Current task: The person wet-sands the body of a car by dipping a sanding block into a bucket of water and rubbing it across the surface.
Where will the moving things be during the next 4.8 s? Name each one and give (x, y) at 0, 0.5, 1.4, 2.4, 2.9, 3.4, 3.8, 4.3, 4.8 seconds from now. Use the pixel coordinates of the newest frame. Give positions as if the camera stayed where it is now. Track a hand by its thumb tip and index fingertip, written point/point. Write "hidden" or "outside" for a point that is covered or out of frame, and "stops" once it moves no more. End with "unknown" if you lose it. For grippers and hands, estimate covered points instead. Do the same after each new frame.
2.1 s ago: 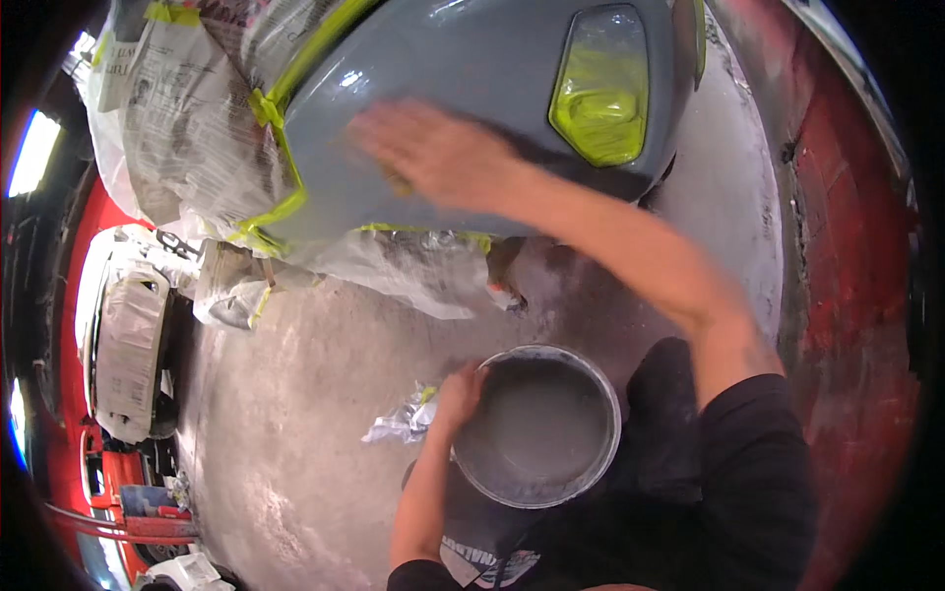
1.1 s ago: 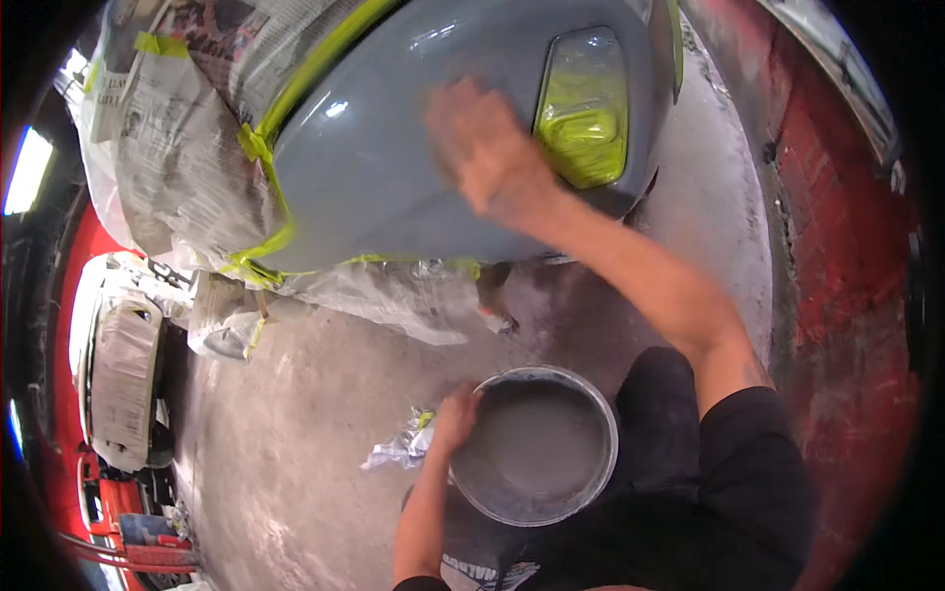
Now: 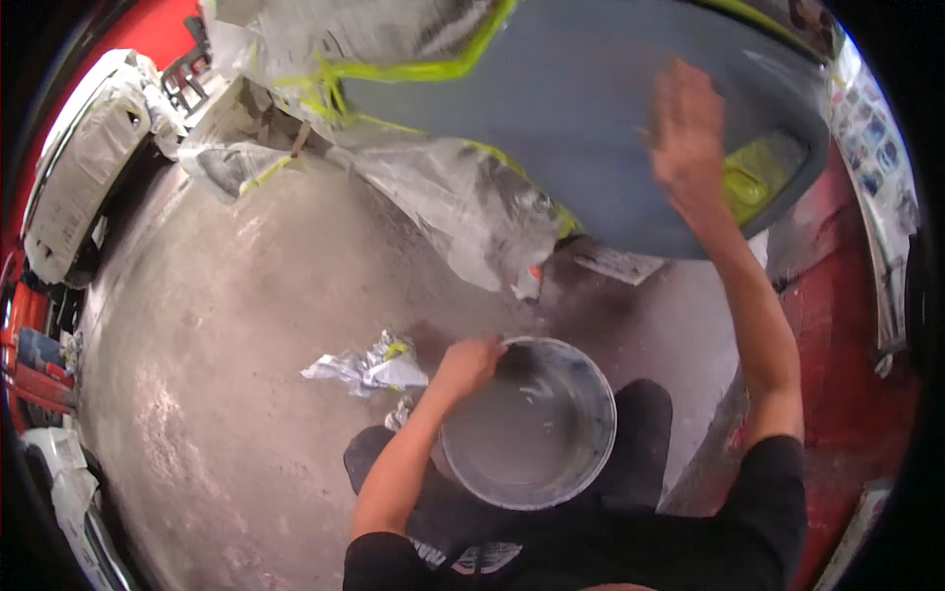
yellow-brown sandpaper sheet: (670, 106) (534, 135) (448, 123) (595, 130) (650, 132) (680, 147) (672, 148) (514, 390) (505, 398)
left hand: (504, 347)/(495, 345) (503, 349)/(495, 345) (519, 348)/(509, 346) (510, 350)/(503, 349) (529, 349)/(522, 348) (516, 354)/(515, 350) (502, 357)/(500, 332) (632, 159)/(601, 86) (579, 200)/(592, 143)
right hand: (642, 114)/(643, 64) (561, 160)/(548, 112) (486, 131)/(449, 97) (590, 161)/(582, 107) (635, 142)/(639, 93) (638, 150)/(674, 114) (650, 166)/(679, 126) (531, 396)/(523, 383) (516, 403)/(515, 400)

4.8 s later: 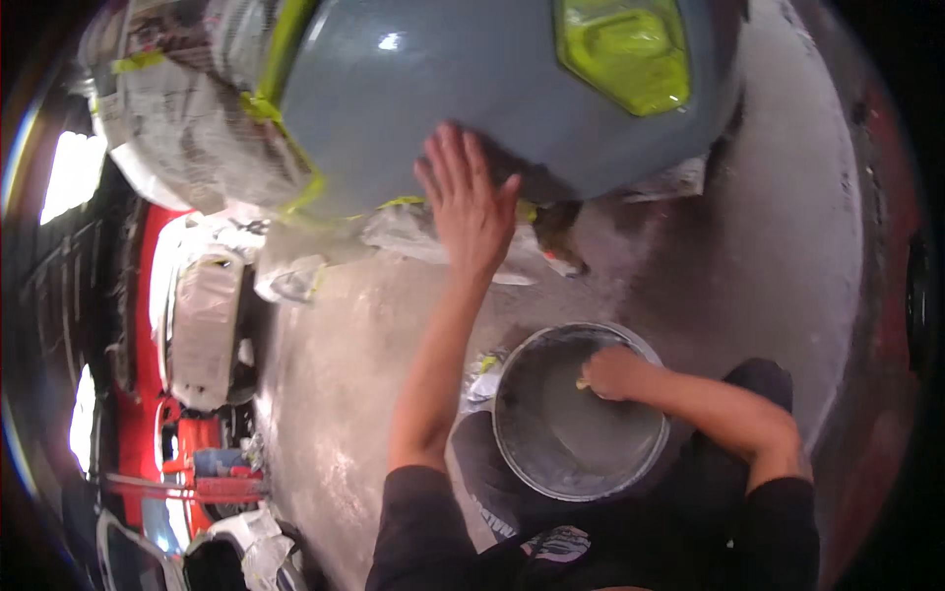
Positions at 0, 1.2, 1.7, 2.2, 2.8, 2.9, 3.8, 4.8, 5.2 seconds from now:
gray plastic bucket: (580, 412) (568, 406) (561, 412) (565, 408) (561, 408) (557, 410) (567, 409) (560, 411) (558, 412)
yellow-brown sandpaper sheet: (583, 381) (709, 66) (700, 42) outside outside outside (713, 20) outside (724, 38)
left hand: (515, 178)/(469, 130) (543, 330)/(536, 323) (532, 338)/(529, 328) (544, 335)/(539, 324) (536, 336)/(530, 325) (535, 340)/(529, 332) (542, 339)/(540, 330) (536, 343)/(531, 334) (535, 339)/(529, 331)
right hand: (594, 384)/(596, 380) (672, 85)/(722, 47) (655, 69)/(708, 36) outside outside outside (675, 45)/(722, 15) (684, 3)/outside (690, 50)/(729, 38)

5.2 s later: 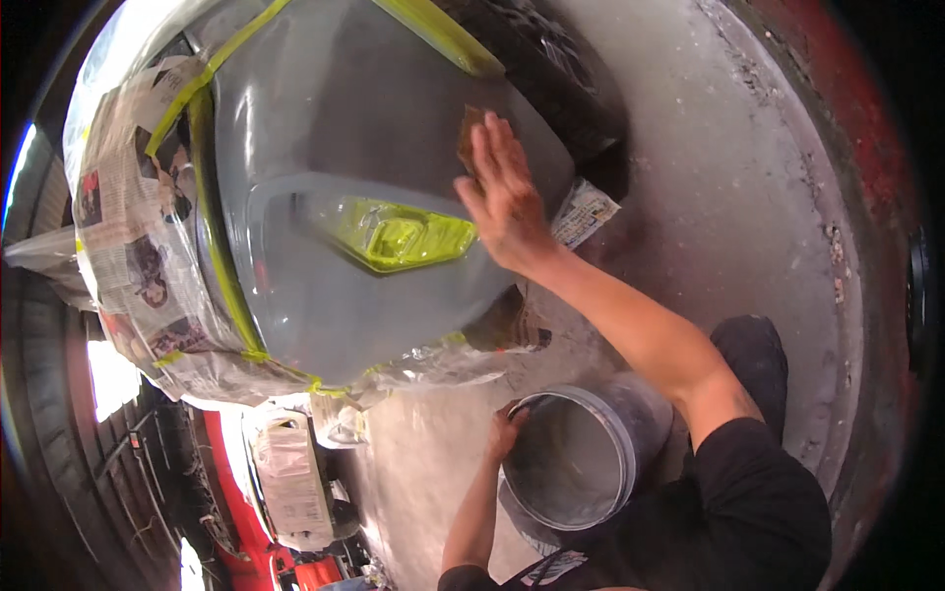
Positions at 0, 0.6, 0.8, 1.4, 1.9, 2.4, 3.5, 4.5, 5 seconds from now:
yellow-brown sandpaper sheet: (472, 140) (366, 148) (477, 182) (464, 155) (533, 158) (468, 97) (489, 132) (403, 103) (437, 109)
right hand: (452, 184)/(477, 135) (376, 211)/(377, 134) (456, 228)/(478, 160) (458, 208)/(474, 148) (499, 185)/(523, 146) (455, 138)/(471, 97) (472, 168)/(487, 124) (384, 144)/(397, 84) (414, 138)/(438, 93)

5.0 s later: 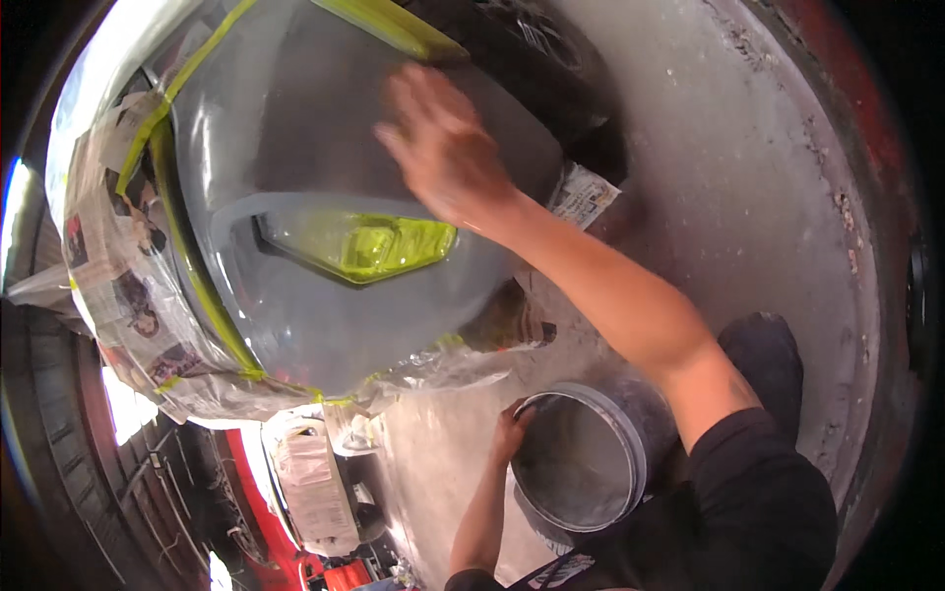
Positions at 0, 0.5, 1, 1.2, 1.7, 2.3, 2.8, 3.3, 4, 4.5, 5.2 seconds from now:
yellow-brown sandpaper sheet: (400, 100) (383, 103) (281, 17) (338, 161) (268, 84) (296, 57) (257, 53) (343, 81) (316, 68) (418, 173) (456, 163)
right hand: (379, 134)/(400, 84) (362, 147)/(382, 83) (279, 63)/(285, 6) (344, 210)/(328, 136) (285, 148)/(270, 69) (285, 105)/(295, 43) (253, 96)/(263, 37) (337, 127)/(348, 86) (315, 110)/(320, 53) (400, 226)/(398, 150) (433, 185)/(421, 121)

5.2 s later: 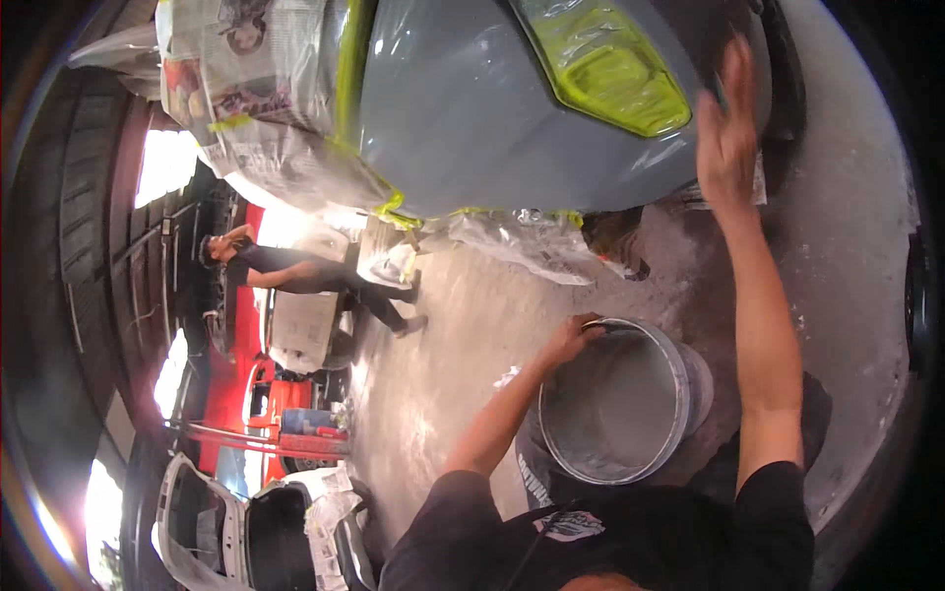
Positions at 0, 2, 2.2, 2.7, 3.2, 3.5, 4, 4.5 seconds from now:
yellow-brown sandpaper sheet: (723, 77) hidden hidden hidden hidden (572, 368) (600, 345) (607, 340)
blue-gray sandpaper sheet: hidden hidden (647, 228) (582, 206) (580, 365) (577, 373) (613, 362) (618, 354)
left hand: (602, 331)/(601, 322) (589, 328)/(588, 316) (598, 330)/(599, 322) (612, 326)/(606, 307) (569, 385)/(567, 389) (573, 387)/(565, 382) (592, 377)/(581, 357) (604, 357)/(605, 362)
right hand: (689, 76)/(715, 24) (717, 163)/(714, 166) (658, 222)/(654, 217) (601, 190)/(574, 188) (583, 350)/(587, 336) (586, 375)/(582, 350) (606, 326)/(603, 332) (614, 369)/(612, 342)

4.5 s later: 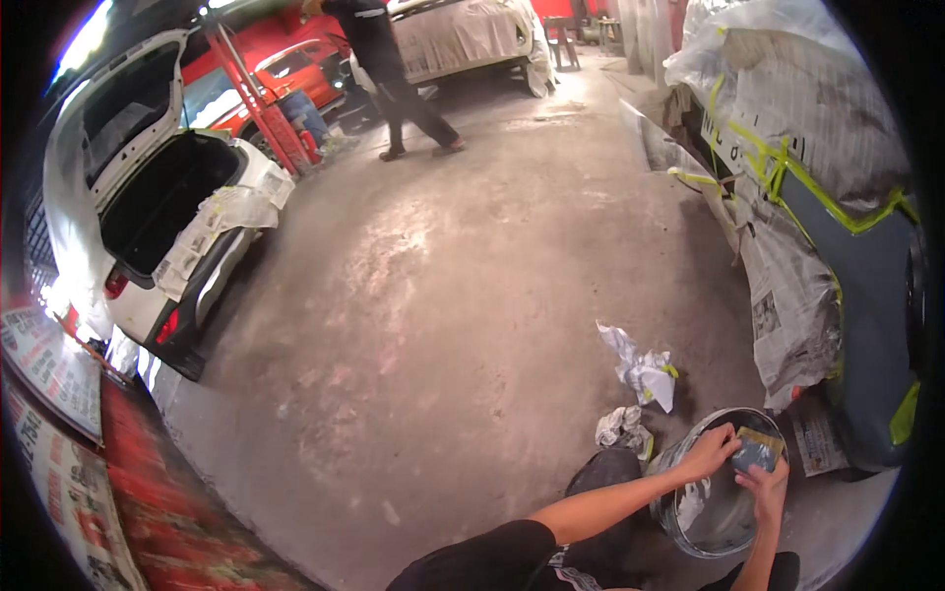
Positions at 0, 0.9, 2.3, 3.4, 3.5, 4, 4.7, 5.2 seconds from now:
yellow-brown sandpaper sheet: (760, 440) (742, 440) (755, 434) (741, 437) (740, 436) (745, 430) (728, 442) (733, 445)
left hand: (738, 442)/(728, 443) (731, 437)/(731, 444) (739, 461)/(740, 452) (734, 452)/(736, 451) (734, 453)/(736, 453) (734, 458)/(736, 454) (716, 426)/(714, 426) (718, 435)/(734, 415)
right hand: (755, 465)/(760, 445) (750, 452)/(777, 432) (751, 458)/(743, 457) (739, 464)/(742, 456) (739, 464)/(740, 457) (740, 461)/(737, 460) (775, 469)/(772, 467) (784, 466)/(782, 464)

